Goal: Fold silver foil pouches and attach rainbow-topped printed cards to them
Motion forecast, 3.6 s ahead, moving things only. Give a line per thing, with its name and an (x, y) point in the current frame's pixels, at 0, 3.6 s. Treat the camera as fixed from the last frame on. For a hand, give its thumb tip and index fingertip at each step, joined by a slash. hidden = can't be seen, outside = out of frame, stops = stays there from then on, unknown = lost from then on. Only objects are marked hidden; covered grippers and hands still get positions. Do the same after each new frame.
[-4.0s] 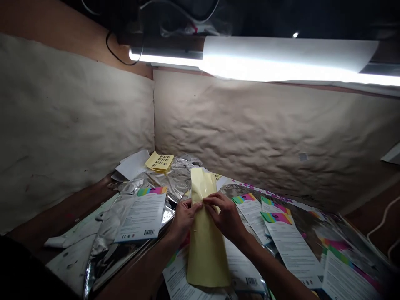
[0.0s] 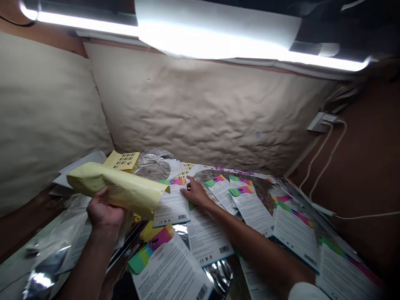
right hand: (183, 189)/(188, 177) (321, 284)/(311, 266)

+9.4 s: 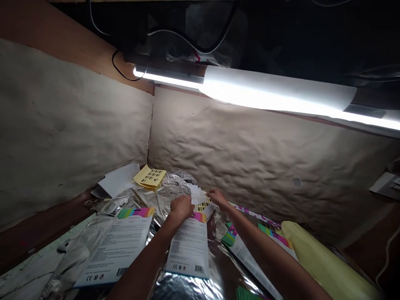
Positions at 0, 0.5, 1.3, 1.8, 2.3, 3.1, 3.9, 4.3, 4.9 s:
wide white paper strip: (198, 195) (205, 185) (205, 202) (207, 204) (184, 191) (145, 195) stops
narrow white paper strip: (211, 210) (211, 210) (211, 210) (211, 210) (211, 210) (211, 210) (210, 209) (229, 194) outside
small white sticker: hidden hidden hidden hidden hidden hidden hidden (208, 206) outside
left hand: (193, 206)/(188, 203) (199, 198)/(195, 184) (212, 190)/(210, 192) (213, 188)/(213, 188) (164, 170)/(164, 168) (199, 184)/(197, 170) (196, 182)/(196, 172) (216, 200)/(215, 182) outside
right hand: (200, 190)/(200, 188) (206, 179)/(206, 181) (215, 194)/(213, 186) (223, 186)/(218, 184) (226, 191)/(223, 191) (206, 191)/(206, 183) (207, 206)/(208, 204) (251, 191)/(252, 192) outside

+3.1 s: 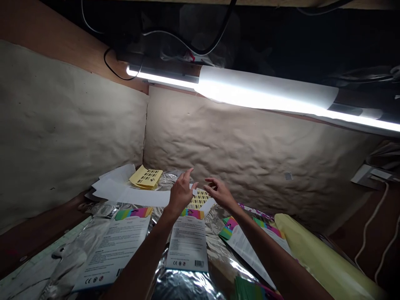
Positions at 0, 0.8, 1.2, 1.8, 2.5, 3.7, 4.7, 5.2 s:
stack of rainbow-topped cards: (255, 290) (255, 290) (255, 290) (255, 290) outside outside outside outside
narrow white paper strip: (209, 205) (208, 206) (226, 190) outside outside outside outside outside
small white sticker: hidden hidden (206, 203) outside outside hidden hidden hidden
left hand: (196, 182)/(194, 168) (194, 180)/(193, 171) (213, 197)/(211, 179) outside outside unknown
right hand: (203, 189)/(203, 181) (204, 203)/(205, 201) (246, 187)/(247, 188) outside outside outside outside outside

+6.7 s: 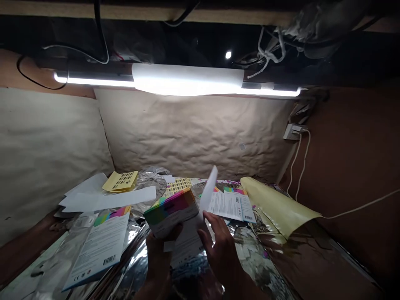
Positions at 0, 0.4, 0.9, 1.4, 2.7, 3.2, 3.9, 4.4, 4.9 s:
stack of rainbow-topped cards: (177, 223) (180, 226) (197, 240) (198, 241) (207, 237) (205, 241) (204, 239) stops
narrow white paper strip: (207, 196) (190, 233) (196, 251) (197, 252) (175, 226) (200, 237) stops
small white sticker: (169, 247) (168, 251) (183, 258) (185, 257) (165, 235) (177, 243) (182, 250) stops
left hand: (183, 228)/(176, 220) (185, 233)/(178, 224) (200, 243)/(193, 233) (203, 244)/(196, 236) (185, 224)/(190, 227) (190, 224)/(198, 231) (194, 230)/(194, 233) (195, 232)/(193, 237) (192, 230)/(191, 234)
right hand: (203, 231)/(203, 214) (201, 230)/(199, 217) (205, 248)/(204, 241) (204, 251)/(202, 245) (218, 228)/(212, 225) (213, 233)/(208, 229) (210, 237)/(206, 227) (208, 235)/(205, 228) (211, 234)/(204, 227)

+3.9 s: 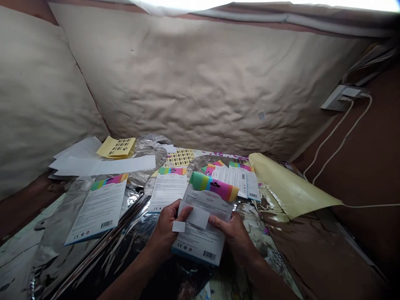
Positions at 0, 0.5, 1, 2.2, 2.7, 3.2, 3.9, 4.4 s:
stack of rainbow-topped cards: (204, 217) (206, 216) (203, 216) (204, 215) (197, 205) (199, 208) (201, 211) (207, 218)
narrow white paper strip: (197, 217) (200, 218) (200, 218) (202, 215) (199, 214) (200, 210) (203, 206) (207, 210)
small white sticker: (179, 227) (182, 230) (181, 228) (183, 232) (184, 230) (209, 227) (209, 210) hidden
left hand: (194, 208)/(194, 210) (195, 211)/(192, 213) (191, 208)/(190, 210) (199, 214)/(195, 204) (194, 207)/(188, 199) unknown
right hand: (211, 217)/(207, 204) (209, 216)/(206, 206) (213, 215)/(204, 205) (206, 215)/(204, 206) (200, 227)/(200, 229) (207, 224)/(209, 231) (208, 211)/(218, 220) (213, 215)/(213, 201)

